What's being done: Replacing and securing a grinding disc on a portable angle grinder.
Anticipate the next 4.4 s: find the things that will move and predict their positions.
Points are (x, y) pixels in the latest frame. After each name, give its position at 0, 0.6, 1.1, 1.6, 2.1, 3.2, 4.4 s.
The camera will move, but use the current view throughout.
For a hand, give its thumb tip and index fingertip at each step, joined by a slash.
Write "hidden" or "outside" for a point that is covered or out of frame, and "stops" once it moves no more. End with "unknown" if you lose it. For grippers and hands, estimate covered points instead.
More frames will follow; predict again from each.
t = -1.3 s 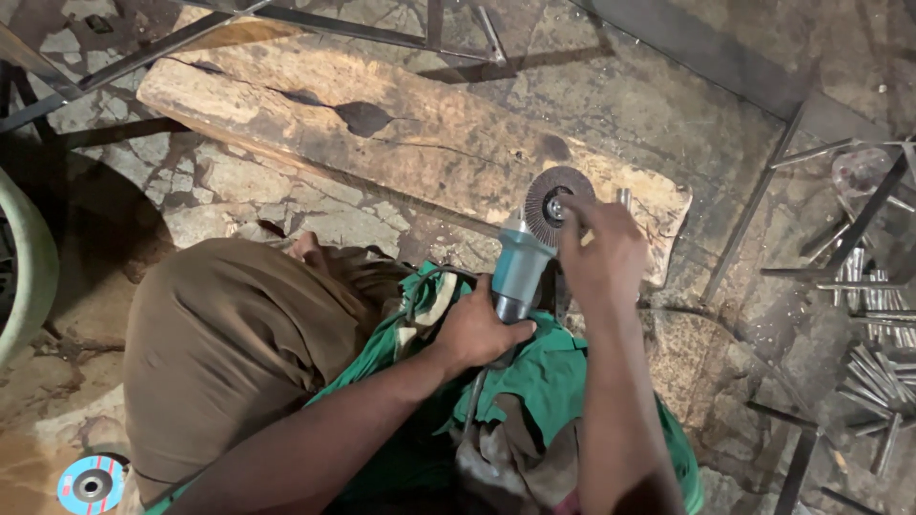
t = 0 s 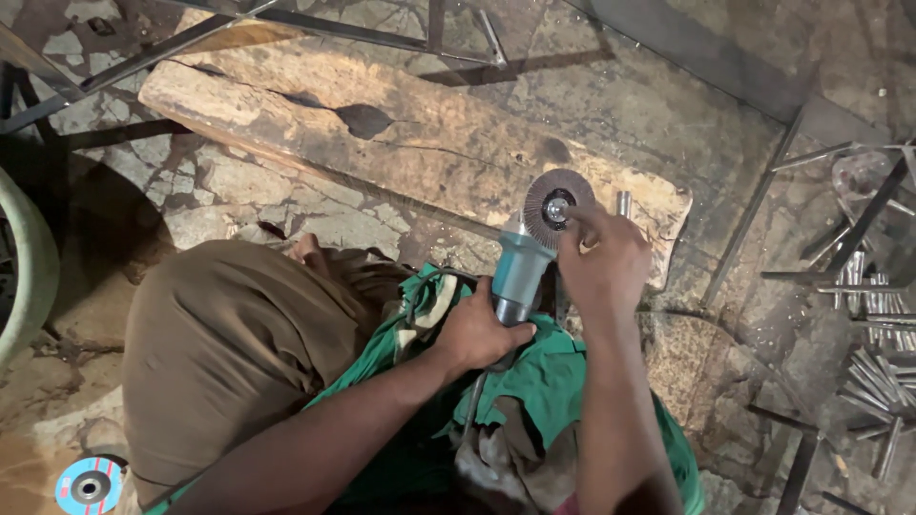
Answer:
teal angle grinder: (521, 270) (521, 274) (529, 290) stops
gray-brown flap disc: (560, 207) (566, 211) (576, 221) (580, 230) stops
round metal lock nut: (558, 209) (564, 211) (576, 221) (571, 238) (573, 231) (584, 232) (581, 233)
left hand: (531, 332)/(485, 285) (535, 340)/(476, 281) (541, 275)/(528, 179) (558, 279)/(528, 206) (556, 273)/(528, 199) (556, 266)/(543, 220) (556, 268)/(544, 213)
right hand: (573, 222)/(568, 211) (533, 239)/(589, 176) (543, 250)/(604, 185) (561, 267)/(631, 213) (556, 262)/(629, 197) (550, 248)/(619, 209) (560, 250)/(610, 221)

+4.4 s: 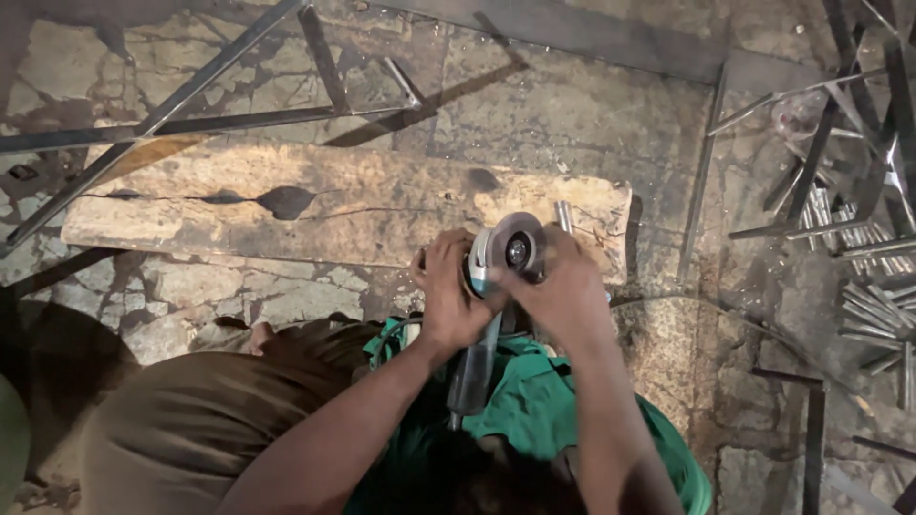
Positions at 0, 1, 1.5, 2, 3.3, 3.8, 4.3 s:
teal angle grinder: (484, 323) (482, 317) (482, 316) (485, 316) (523, 326) (519, 311) (514, 303)
gray-brown flap disc: (518, 250) (513, 244) (505, 245) (505, 237) (545, 258) (538, 242) (537, 234)
round metal lock nut: (517, 252) (513, 244) hidden hidden (545, 258) (538, 242) (537, 234)
left hand: (504, 292)/(476, 241) (498, 286)/(472, 235) (492, 284)/(470, 233) (494, 278)/(470, 229) (517, 291)/(439, 232) (514, 276)/(440, 225) (532, 280)/(448, 226)
right hand: (498, 277)/(544, 230) (484, 270)/(534, 207) (478, 250)/(494, 194) (482, 226)/(502, 198) unknown

